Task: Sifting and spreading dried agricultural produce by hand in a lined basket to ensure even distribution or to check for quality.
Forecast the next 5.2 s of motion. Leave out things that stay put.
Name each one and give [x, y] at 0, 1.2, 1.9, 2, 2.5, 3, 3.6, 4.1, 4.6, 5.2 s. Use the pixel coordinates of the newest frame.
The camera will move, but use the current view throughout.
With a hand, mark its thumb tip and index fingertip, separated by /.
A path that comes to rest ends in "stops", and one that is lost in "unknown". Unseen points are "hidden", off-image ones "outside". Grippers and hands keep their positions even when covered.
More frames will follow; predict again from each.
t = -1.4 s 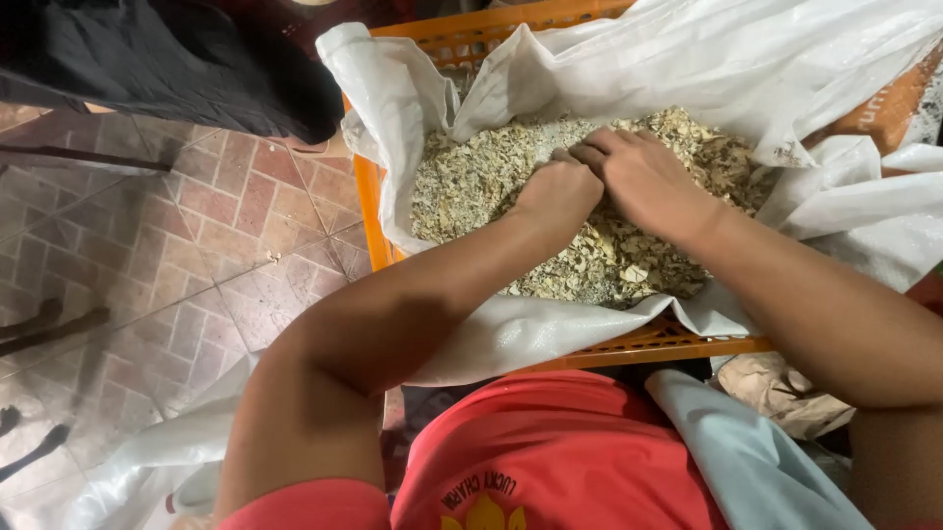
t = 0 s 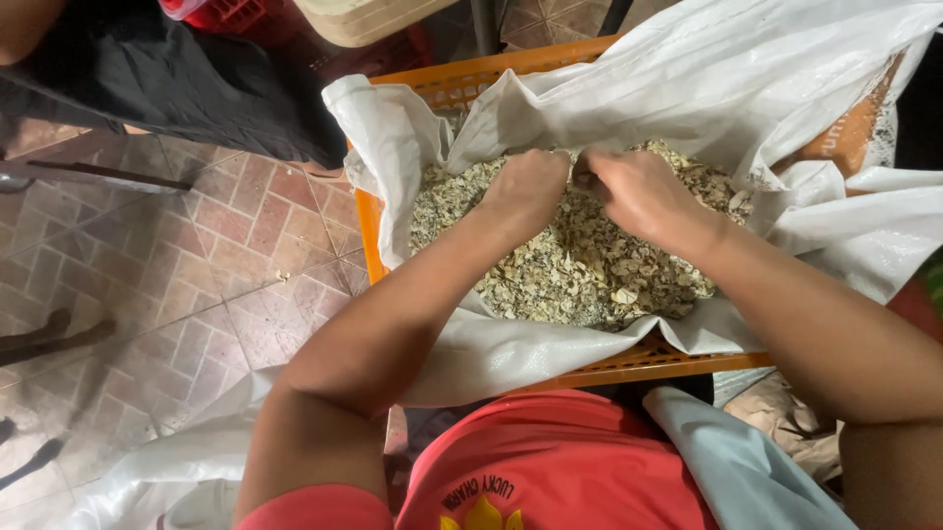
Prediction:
left hand: [550, 190]/[551, 184] [547, 181]/[544, 188] [548, 184]/[547, 185] [549, 183]/[549, 181] [541, 188]/[557, 182] [552, 204]/[545, 185] [560, 203]/[548, 175] [561, 207]/[548, 179] [560, 202]/[549, 200] [567, 207]/[551, 191]
right hand: [593, 180]/[595, 181] [607, 168]/[605, 173] [609, 197]/[596, 169] [614, 210]/[597, 173] [617, 205]/[582, 174] [583, 204]/[574, 198] [593, 195]/[582, 188] [587, 185]/[587, 184] [601, 201]/[577, 187] [579, 201]/[579, 201]

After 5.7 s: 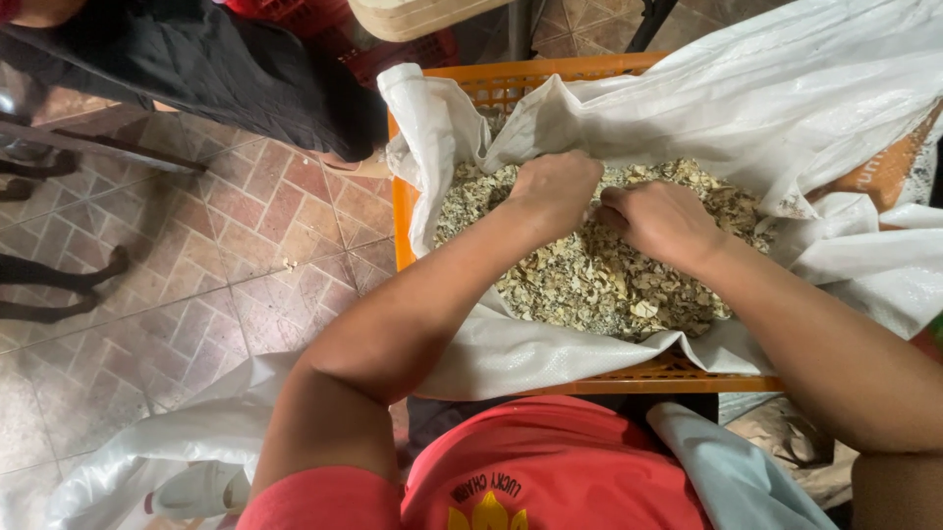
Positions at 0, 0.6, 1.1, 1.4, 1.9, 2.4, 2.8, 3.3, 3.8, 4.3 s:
left hand: [582, 214]/[580, 196] [573, 206]/[578, 185] [575, 202]/[576, 193] [580, 193]/[583, 192] [578, 203]/[582, 188] [589, 194]/[591, 186] [579, 200]/[583, 199] [572, 184]/[576, 188] [563, 273]/[608, 218] [563, 200]/[576, 197]
right hand: [603, 214]/[602, 212] [616, 212]/[613, 203] [640, 211]/[622, 188] [628, 193]/[629, 185] [620, 211]/[612, 196] [634, 205]/[626, 187] [618, 193]/[627, 195] [667, 188]/[637, 173] [628, 252]/[625, 217] [647, 224]/[645, 194]

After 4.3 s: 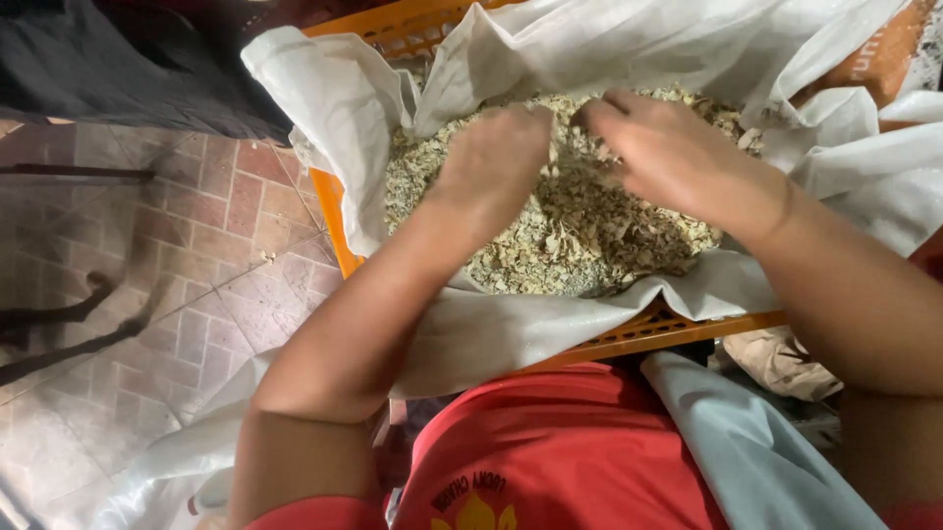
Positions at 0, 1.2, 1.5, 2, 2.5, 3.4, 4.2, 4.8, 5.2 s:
pile of dried beige produce flakes: [572, 191] [558, 176] [557, 184] stops
left hand: [511, 156]/[526, 150] [495, 131]/[511, 103] [498, 135]/[509, 99] [538, 156]/[544, 169] [503, 155]/[519, 150] [555, 137]/[582, 117] [502, 129]/[523, 142] [502, 123]/[522, 123] [525, 143]/[525, 147]
right hand: [608, 168]/[601, 134] [567, 223]/[526, 214] [589, 128]/[566, 122] [615, 173]/[587, 172] [609, 177]/[573, 164] [580, 93]/[567, 81] [603, 174]/[570, 168] [591, 154]/[559, 160] [568, 135]/[577, 142]

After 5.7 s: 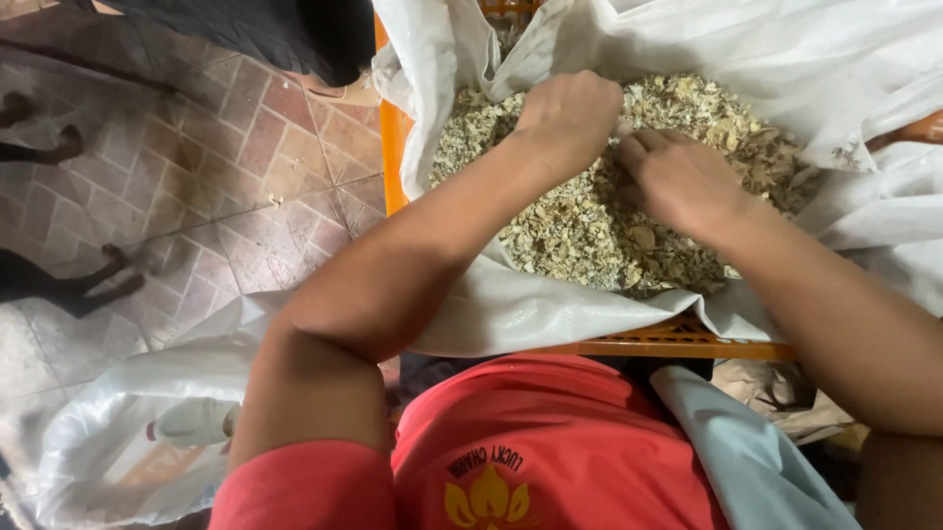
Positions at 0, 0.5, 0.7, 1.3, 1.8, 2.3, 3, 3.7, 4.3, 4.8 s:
left hand: [609, 118]/[590, 138] [605, 116]/[634, 92] [649, 101]/[667, 118] [643, 129]/[663, 117] [584, 120]/[595, 140] [630, 155]/[599, 150] [599, 170]/[613, 161] [552, 170]/[556, 164] [560, 171]/[560, 167] [582, 157]/[585, 161]
right hand: [611, 192]/[614, 155] [647, 147]/[625, 148] [678, 106]/[666, 100] [670, 106]/[659, 110] [689, 123]/[663, 114] [641, 154]/[632, 161] [660, 190]/[641, 176] [662, 161]/[652, 152] [638, 188]/[625, 176] [645, 148]/[640, 148]

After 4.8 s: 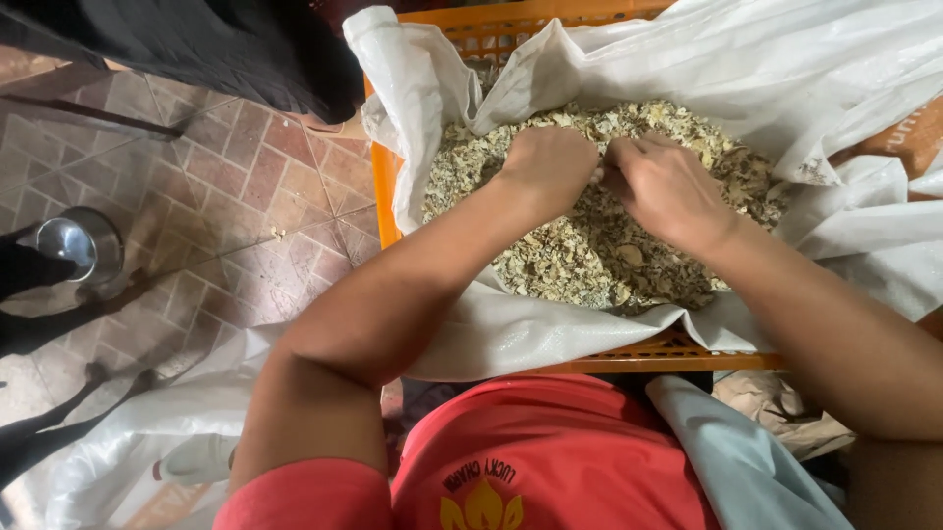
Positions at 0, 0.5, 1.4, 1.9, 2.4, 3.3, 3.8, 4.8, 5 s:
left hand: [560, 179]/[563, 182] [561, 179]/[565, 170] [548, 142]/[555, 160] [603, 170]/[565, 160] [578, 190]/[581, 183] [578, 176]/[583, 169] [583, 179]/[583, 169] [562, 184]/[557, 190] [573, 187]/[561, 186]
right hand: [615, 169]/[610, 168] [615, 174]/[608, 175] [639, 157]/[609, 160] [609, 172]/[595, 167] [612, 203]/[617, 187] [633, 161]/[632, 156] [634, 162]/[623, 164] [633, 198]/[621, 193] [638, 185]/[619, 162]

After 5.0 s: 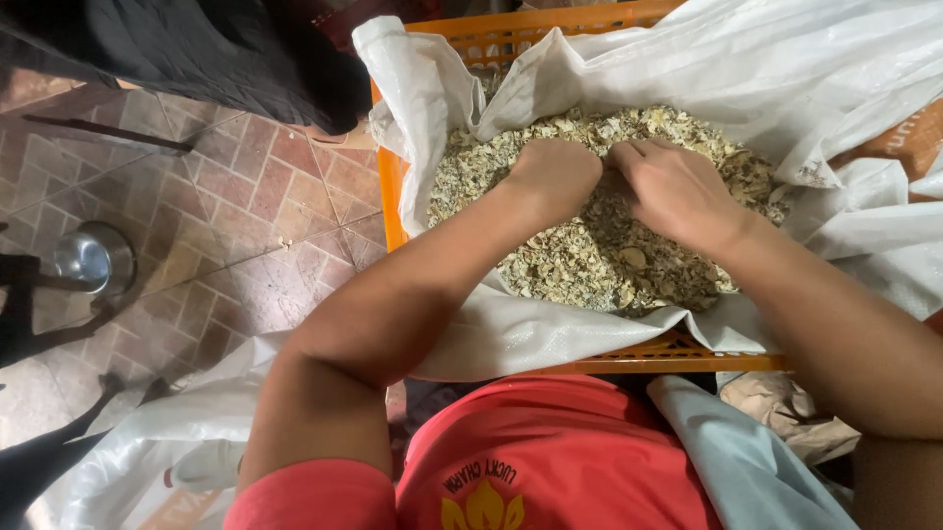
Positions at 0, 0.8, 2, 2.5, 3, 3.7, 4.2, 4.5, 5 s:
left hand: [575, 192]/[564, 192] [574, 187]/[576, 185] [569, 179]/[574, 173] [575, 184]/[577, 176] [577, 181]/[583, 170] [577, 185]/[582, 167] [582, 177]/[585, 163] [581, 169]/[586, 164] [574, 182]/[576, 168]
right hand: [640, 189]/[621, 167] [619, 190]/[614, 176] [614, 186]/[619, 179] [615, 194]/[622, 188] [617, 192]/[623, 183] [617, 203]/[607, 194] [606, 205]/[609, 185] [609, 201]/[609, 184] [613, 203]/[602, 195]

